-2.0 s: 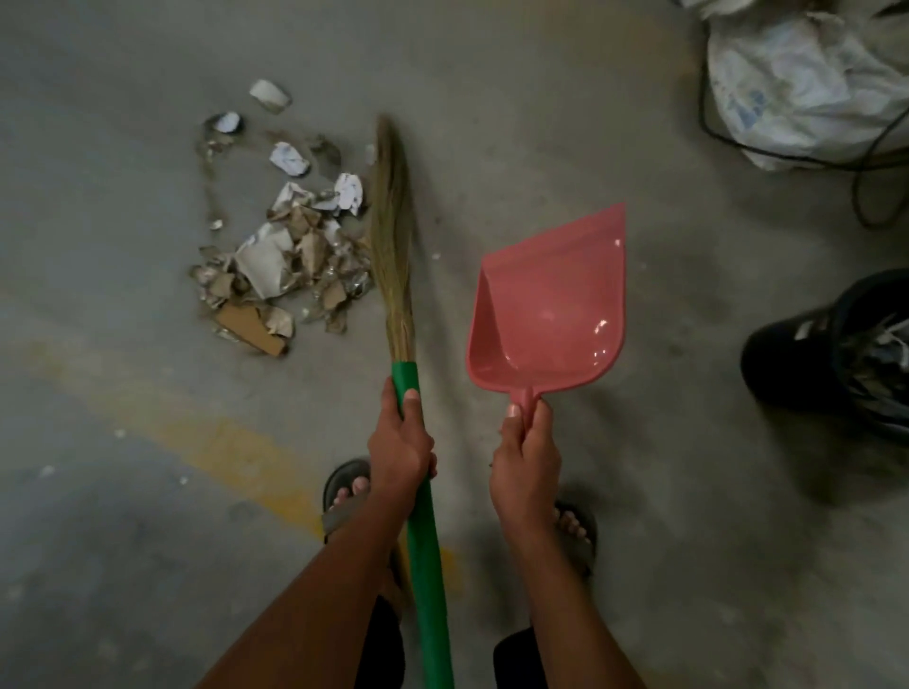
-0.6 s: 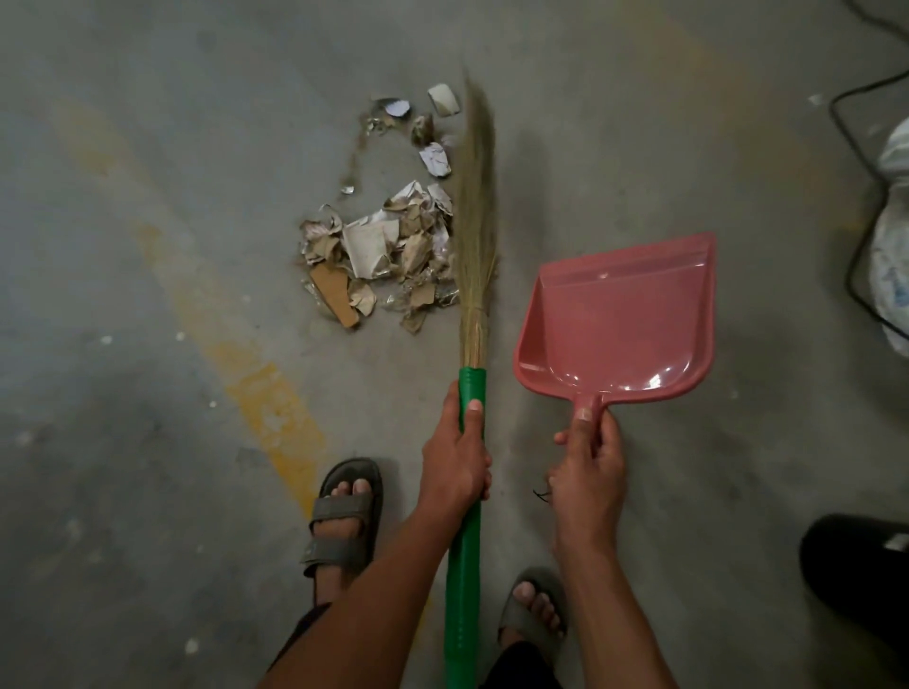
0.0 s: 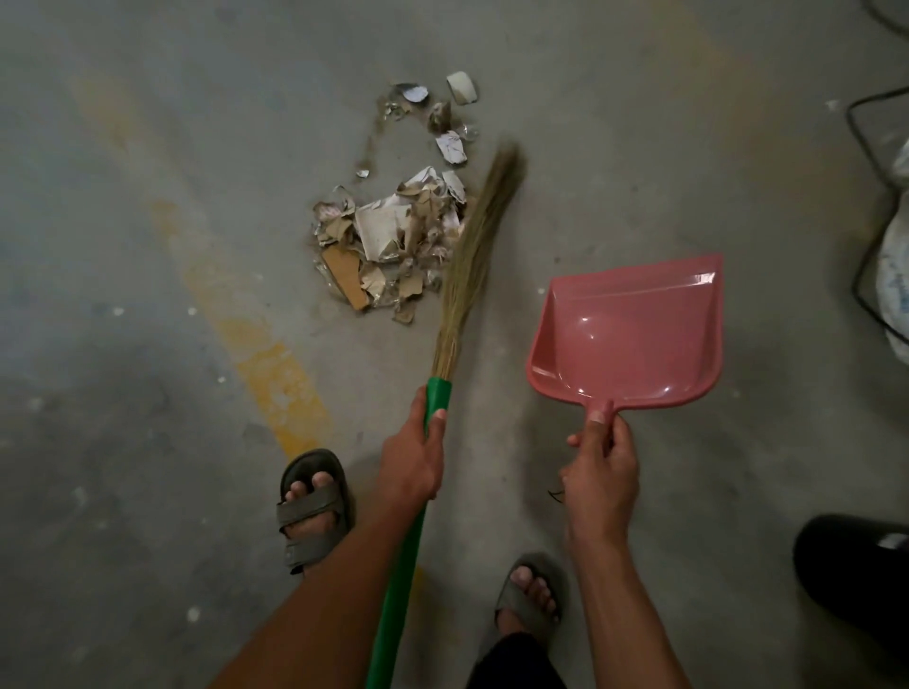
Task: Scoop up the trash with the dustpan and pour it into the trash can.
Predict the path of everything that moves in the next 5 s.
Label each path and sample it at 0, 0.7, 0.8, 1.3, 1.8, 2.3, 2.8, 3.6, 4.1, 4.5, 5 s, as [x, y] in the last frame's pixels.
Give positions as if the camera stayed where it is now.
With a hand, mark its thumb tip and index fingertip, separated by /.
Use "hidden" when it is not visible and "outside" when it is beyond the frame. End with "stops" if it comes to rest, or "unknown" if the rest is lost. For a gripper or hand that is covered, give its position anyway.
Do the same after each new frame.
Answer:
grass broom with green handle: [440, 384] [439, 237] [427, 197] [374, 153] [307, 211] [315, 160] [287, 252] [266, 302] [245, 319] [271, 329] [299, 352]
pink plastic dustpan: [629, 338] [561, 270] [555, 261] [504, 246] [473, 248] [477, 219] [453, 246] [438, 299] [417, 371] [389, 357] [388, 322]
pile of paper and cardboard scraps: [395, 241] [395, 241] [395, 241] [395, 241] [387, 204] [392, 216] [383, 203] [393, 224] [397, 235] [397, 235] [425, 244]
left hand: [443, 407]/[424, 380] [441, 247]/[425, 225] [428, 205]/[416, 189] [355, 186]/[362, 161] [290, 246]/[288, 207] [314, 190]/[304, 169] [274, 289]/[267, 250] [256, 342]/[245, 306] [242, 354]/[225, 328] [272, 366]/[254, 335] [285, 388]/[282, 353]
right hand: [611, 405]/[587, 406] [551, 339]/[528, 356] [544, 328]/[522, 346] [498, 298]/[480, 316] [468, 298]/[454, 309] [475, 266]/[461, 277] [451, 289]/[445, 299] [440, 349]/[433, 362] [424, 409]/[413, 443] [401, 393]/[395, 425] [400, 351]/[399, 368]

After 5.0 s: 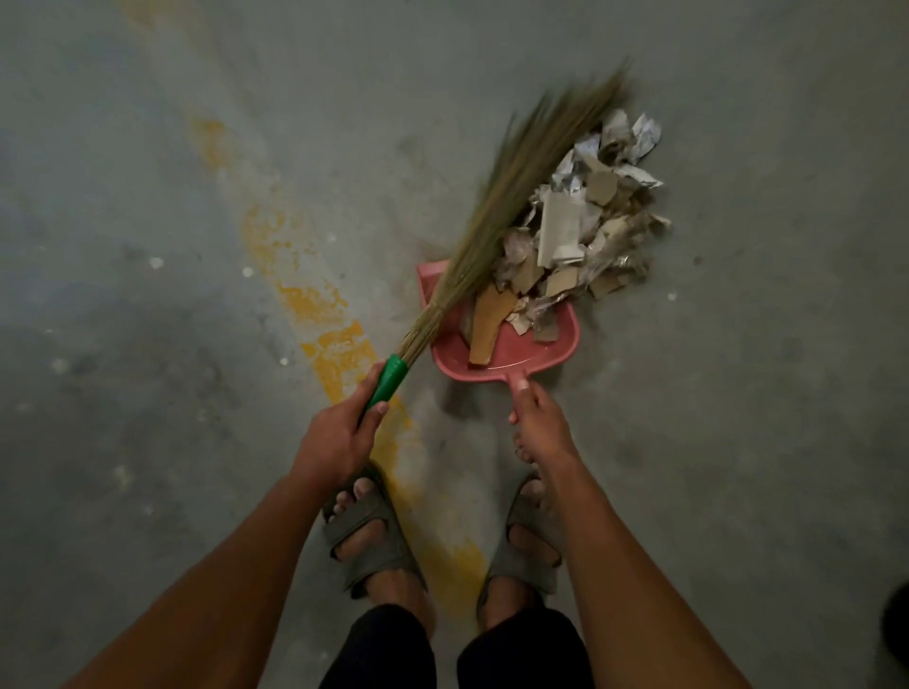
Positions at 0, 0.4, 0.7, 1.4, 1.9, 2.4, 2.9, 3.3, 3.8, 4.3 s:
grass broom with green handle: [401, 359] [412, 297] [469, 240] [466, 318] [524, 251] [486, 336] [508, 298] [520, 327] [698, 442] [869, 615]
pink plastic dustpan: [504, 327] [535, 371] [564, 383] [580, 334] [583, 342] [591, 346] [631, 354] [701, 414] [869, 519] outside
pile of paper and cardboard scraps: [568, 234] [583, 249] [583, 249] [626, 262] [619, 273] [632, 302] [657, 318] [734, 378] outside outside
left hand: [385, 405]/[380, 359] [397, 344]/[387, 295] [453, 277]/[449, 235] [443, 359]/[445, 312] [500, 281]/[505, 240] [457, 370]/[469, 327] [489, 330]/[483, 289] [500, 352]/[493, 320] [675, 477]/[667, 429] [854, 654]/[826, 595]
right hand: [523, 370]/[508, 383] [560, 429]/[543, 448] [589, 440]/[571, 473] [598, 388]/[583, 382] [603, 399]/[588, 393] [605, 400]/[590, 391] [640, 437]/[628, 420] [682, 513]/[676, 490] [827, 621]/[812, 593] outside

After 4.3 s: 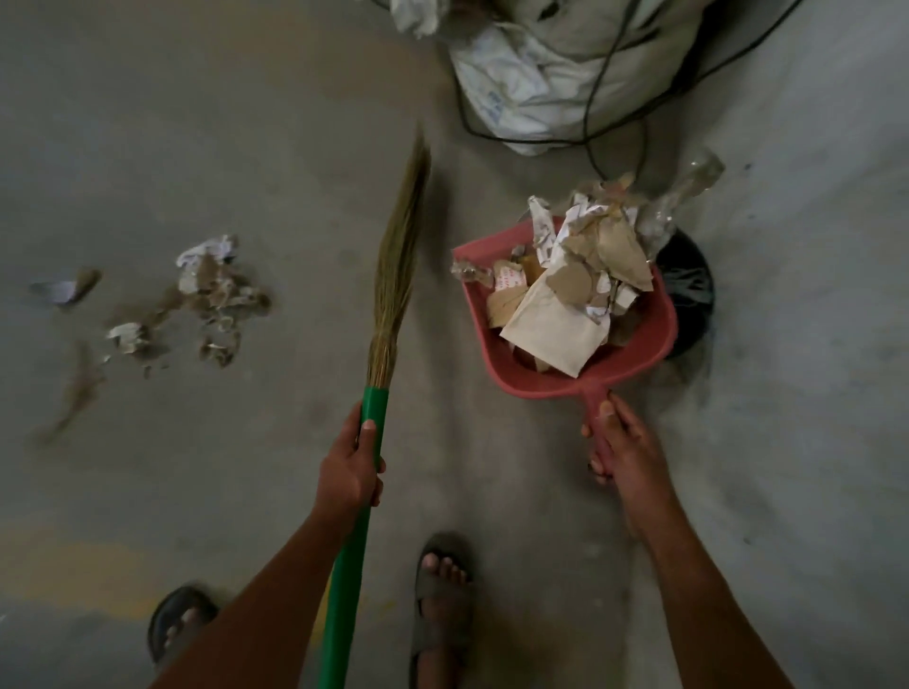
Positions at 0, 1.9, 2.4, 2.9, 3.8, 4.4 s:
grass broom with green handle: [376, 391] [412, 393] [406, 393] [415, 403] [421, 403] [416, 419]
pink plastic dustpan: [568, 315] [703, 281] [704, 273] [705, 264] [731, 276] [674, 257]
pile of paper and cardboard scraps: [571, 281] [642, 290] [644, 303] stops
left hand: [368, 424]/[359, 402] [406, 421]/[394, 396] [400, 423]/[388, 396] [408, 432]/[395, 405] [414, 437]/[400, 405] [410, 450]/[398, 421]
right hand: [602, 405]/[585, 395] [728, 277]/[756, 259] unknown

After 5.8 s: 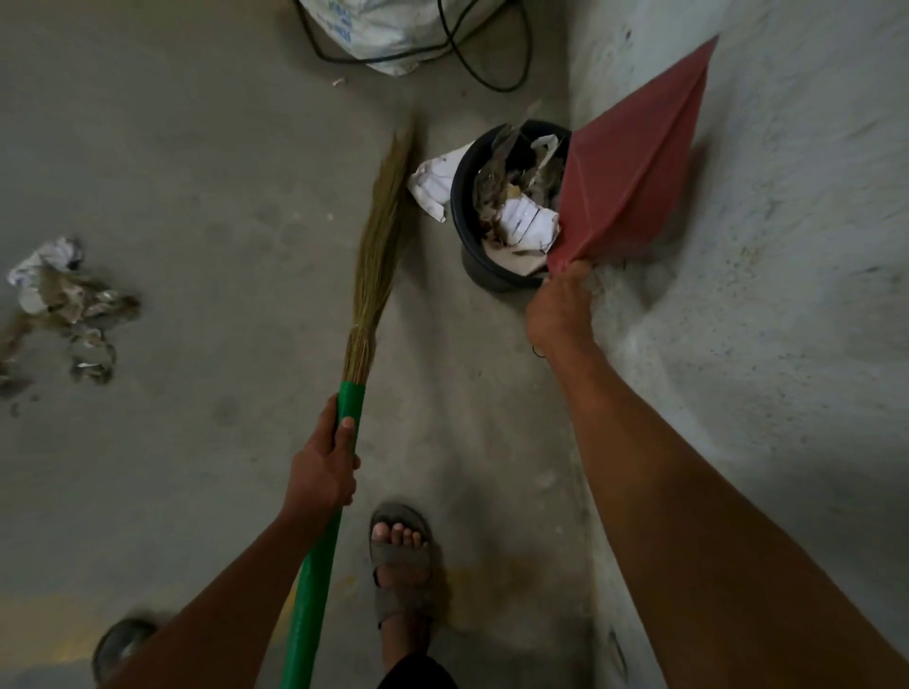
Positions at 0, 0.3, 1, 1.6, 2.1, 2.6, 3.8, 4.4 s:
grass broom with green handle: [352, 385] [344, 374] [338, 365] [337, 368] [332, 357] [343, 377] [370, 343] [278, 385]
pink plastic dustpan: [632, 170] [616, 151] [693, 123] [612, 157] [622, 139] [583, 178] [601, 185] [480, 253]
creased white paper sheet: [433, 182] [433, 182] [433, 182] [433, 182] [433, 182] [433, 182] [447, 180] [216, 221]
left hand: [349, 419]/[335, 393] [340, 407]/[326, 380] [328, 402]/[317, 370] [328, 402]/[316, 372] [325, 391]/[312, 361] [337, 412]/[325, 383] [363, 375]/[351, 345] [285, 415]/[268, 400]
right hand: [552, 288]/[574, 272] [556, 268]/[579, 260] [637, 212]/[658, 209] [565, 237]/[578, 234] [573, 245]/[598, 237] [541, 272]/[568, 254] [508, 310]/[522, 309] [407, 365]/[416, 370]

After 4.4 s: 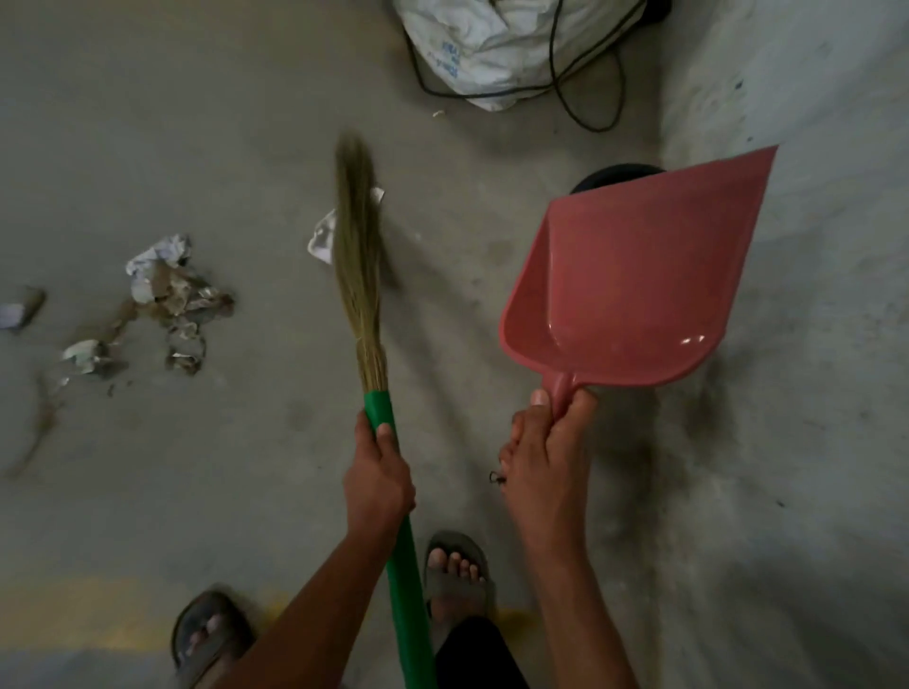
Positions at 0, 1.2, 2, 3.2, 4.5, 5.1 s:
grass broom with green handle: [376, 395] [408, 282] [304, 368] [211, 508] outside outside
pink plastic dustpan: [632, 284] [514, 218] [325, 261] [74, 434] outside outside
creased white paper sheet: [334, 232] [266, 267] [225, 291] [79, 359] stops
left hand: [383, 426]/[363, 409] [403, 298]/[420, 291] [306, 400]/[309, 379] [208, 536]/[206, 513] outside outside
right hand: [538, 389]/[543, 396] [472, 339]/[471, 347] [337, 373]/[328, 387] [124, 528]/[127, 554] [55, 519]/[66, 535] outside/[0, 495]

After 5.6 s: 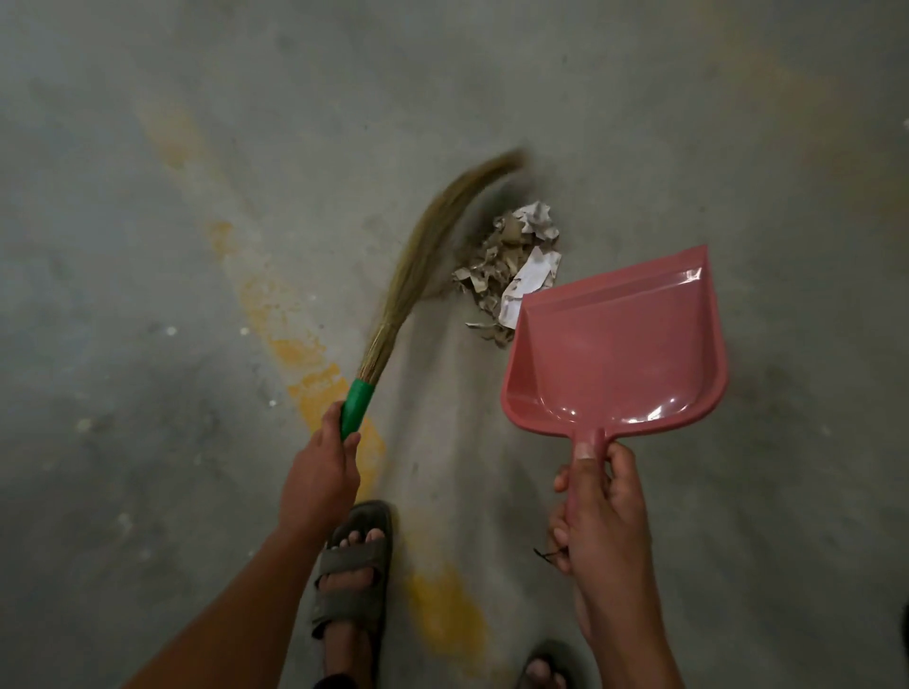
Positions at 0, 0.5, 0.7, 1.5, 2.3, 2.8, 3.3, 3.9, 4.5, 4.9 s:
grass broom with green handle: [364, 382] [349, 438] [401, 464] [408, 472] [393, 296] [420, 264] [465, 205] [435, 317] [419, 288] [402, 301]
pink plastic dustpan: [618, 351] [645, 407] [656, 431] [602, 464] [499, 420] [487, 372] [500, 371] [531, 354] [532, 379] [530, 378]
small heap of crumpled scraps: [503, 256] [506, 286] [509, 281] [513, 256] [513, 256] [513, 256] [513, 256] [515, 345] [520, 381] [522, 377]
creased white paper sheet: [527, 284] [527, 284] [527, 284] [527, 284] [527, 284] [527, 284] [527, 284] [550, 343] [548, 393] [550, 391]
left hand: [355, 434]/[341, 403] [347, 482]/[327, 459] [396, 514]/[377, 481] [407, 522]/[392, 493] [400, 316]/[387, 308] [422, 278]/[408, 266] [456, 229]/[452, 210] [421, 337]/[431, 306] [413, 312]/[407, 277] [394, 328]/[391, 294]
right hand: [593, 435]/[577, 455] [616, 511]/[607, 530] [628, 529]/[615, 555] [589, 541]/[570, 562] [489, 468]/[473, 481] [486, 420]/[471, 433] [511, 421]/[494, 449] [538, 400]/[524, 403] [544, 442]/[531, 445] [555, 432]/[537, 440]

